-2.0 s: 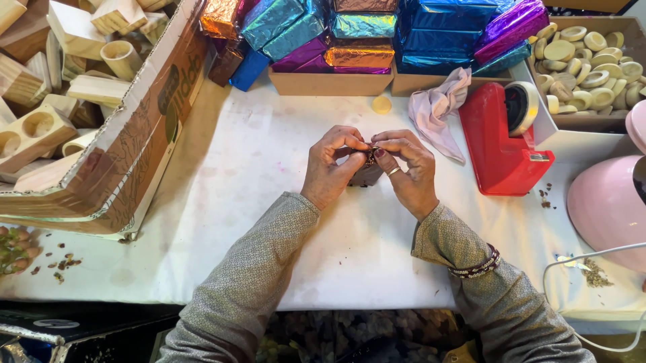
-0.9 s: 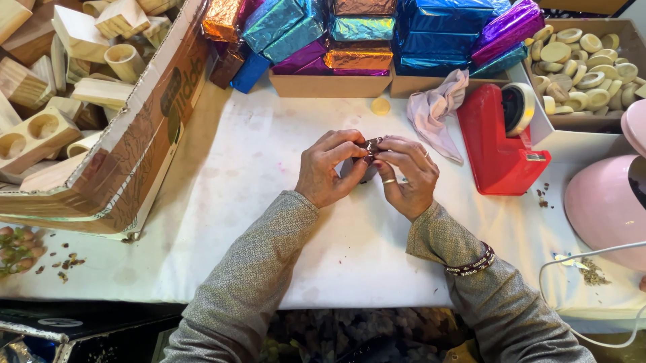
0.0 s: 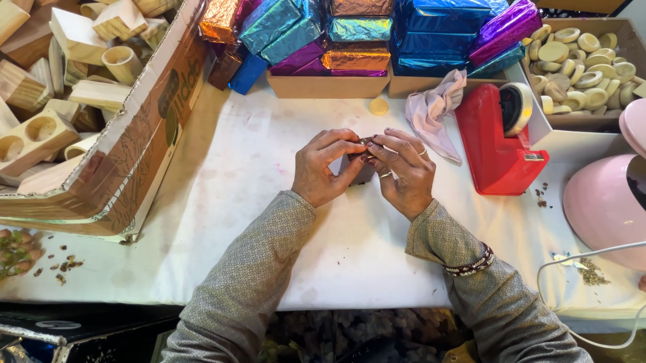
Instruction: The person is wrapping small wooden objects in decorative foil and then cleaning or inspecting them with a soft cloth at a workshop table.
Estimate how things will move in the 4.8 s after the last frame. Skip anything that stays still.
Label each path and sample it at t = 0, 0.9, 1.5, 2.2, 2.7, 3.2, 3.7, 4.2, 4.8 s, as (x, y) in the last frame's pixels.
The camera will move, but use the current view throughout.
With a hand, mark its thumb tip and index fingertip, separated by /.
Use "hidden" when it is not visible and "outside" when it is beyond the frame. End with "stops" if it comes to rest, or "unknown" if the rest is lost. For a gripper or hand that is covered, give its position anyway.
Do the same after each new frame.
right hand: (373, 158)/(371, 146) (373, 161)/(371, 142) (371, 160)/(370, 147) (370, 162)/(381, 134) (368, 168)/(376, 136) (369, 168)/(369, 154) (372, 165)/(372, 155) (372, 162)/(373, 154) (381, 162)/(384, 151)

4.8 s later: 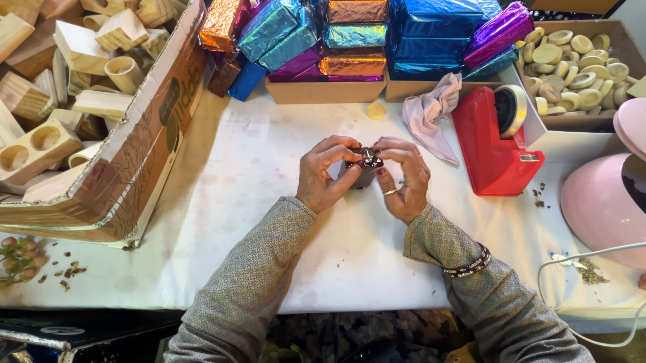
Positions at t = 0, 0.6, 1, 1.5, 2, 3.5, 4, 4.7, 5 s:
left hand: (354, 168)/(355, 160) (358, 165)/(357, 145) (356, 170)/(355, 164) stops
right hand: (378, 165)/(380, 154) (373, 163)/(373, 157) (390, 155)/(387, 148) (394, 151)/(391, 150) (538, 148)/(539, 143) (542, 154)/(540, 152) (535, 163)/(540, 162) (543, 163)/(533, 173) (535, 169)/(529, 173)

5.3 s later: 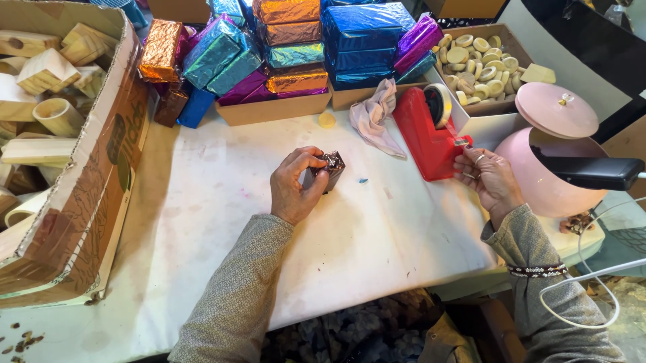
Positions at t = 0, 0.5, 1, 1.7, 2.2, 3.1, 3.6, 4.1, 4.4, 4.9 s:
brown foil-wrapped block: (330, 170) (329, 170) (333, 170) (346, 174) (347, 175) (338, 162) (333, 160) (335, 159) (328, 161) (319, 159)
left hand: (323, 172)/(319, 166) (321, 171)/(318, 164) (325, 173)/(322, 167) (346, 186)/(340, 179) (347, 187)/(342, 176) (339, 171)/(337, 159) (337, 174)/(331, 152) (334, 168)/(331, 145) (333, 171)/(311, 136) (316, 153)/(304, 137)
right hand: (471, 149)/(468, 153) (468, 152)/(466, 158) (472, 162)/(470, 167) (370, 173)/(366, 182) (361, 175)/(361, 186) (352, 166)/(353, 179) (346, 160)/(343, 172) (360, 154)/(347, 177) (365, 150)/(351, 172) (344, 167)/(334, 159)

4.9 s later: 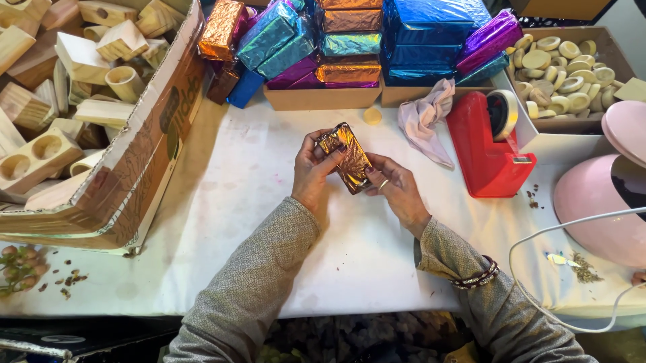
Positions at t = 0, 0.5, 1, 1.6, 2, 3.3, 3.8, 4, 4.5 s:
brown foil-wrapped block: (346, 157) (356, 160) (354, 152) (362, 149) (362, 162) (264, 25) (257, 7) stops
left hand: (342, 151)/(333, 133) (324, 142)/(332, 134) (336, 158)/(321, 125) (351, 174)/(333, 126) (353, 186)/(348, 145) (262, 62)/(232, 19) (239, 36)/outside (259, 39)/outside (347, 177)/(342, 151)
right hand: (371, 169)/(364, 159) (373, 177)/(378, 148) (389, 157)/(386, 140) (394, 154)/(390, 143) (384, 165)/(388, 146) (351, 171)/(347, 167) (350, 173)/(348, 167) (348, 174)/(346, 169) (353, 169)/(352, 166)

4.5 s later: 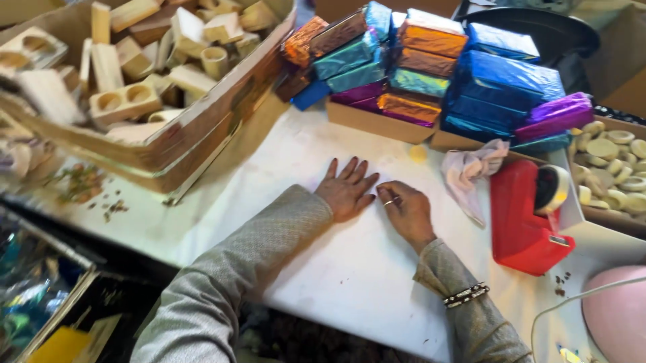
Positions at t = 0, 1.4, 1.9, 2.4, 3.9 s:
pale pink cloth: (467, 174) (467, 174) (467, 174) (467, 174) (409, 168)
hinged wooden block with two holes: (36, 71) (34, 54) (49, 31) (81, 43) (370, 179)
left hand: (372, 199)/(374, 174) (112, 72)/(53, 53) (55, 59)/(10, 15) (78, 42)/(59, 13) (378, 189)/(381, 153)
right hand: (379, 192)/(379, 189) (392, 189)/(390, 186) (388, 189)/(385, 186) (378, 187)/(375, 184) (398, 191)/(400, 180)

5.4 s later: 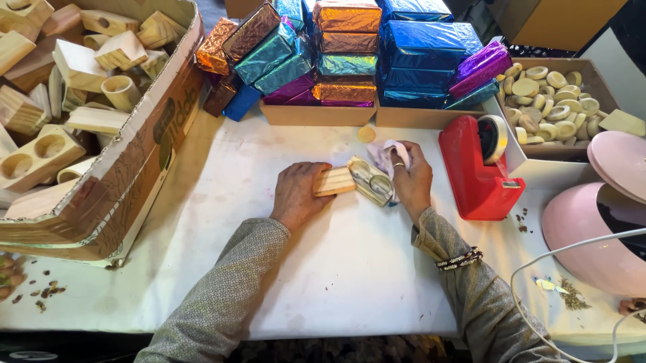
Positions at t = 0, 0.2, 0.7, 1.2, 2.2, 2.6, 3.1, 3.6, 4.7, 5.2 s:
pale pink cloth: (386, 156) (372, 168) (361, 174) (357, 179) (343, 194) (344, 196) (346, 200) (347, 203) (343, 201) (335, 202)
hinged wooden block with two holes: (352, 180) (347, 178) (333, 171) (320, 171) (325, 171) (337, 174) (331, 170) (323, 170) (325, 159) (326, 156)
left hand: (334, 198)/(328, 169) (334, 187)/(318, 150) (332, 183)/(326, 157) (324, 165)/(324, 162) (335, 170)/(329, 156) (345, 182)/(333, 148) (339, 176)/(332, 167) (334, 172)/(327, 170) (313, 158)/(316, 153) (326, 171)/(332, 160)
right hand: (395, 155)/(396, 144) (367, 174)/(369, 159) (353, 180)/(358, 166) (356, 179)/(355, 161) (360, 202)/(337, 178) (349, 199)/(345, 188) (352, 198)/(343, 180) (344, 193)/(337, 189) (330, 218)/(329, 195) (347, 211)/(326, 193)

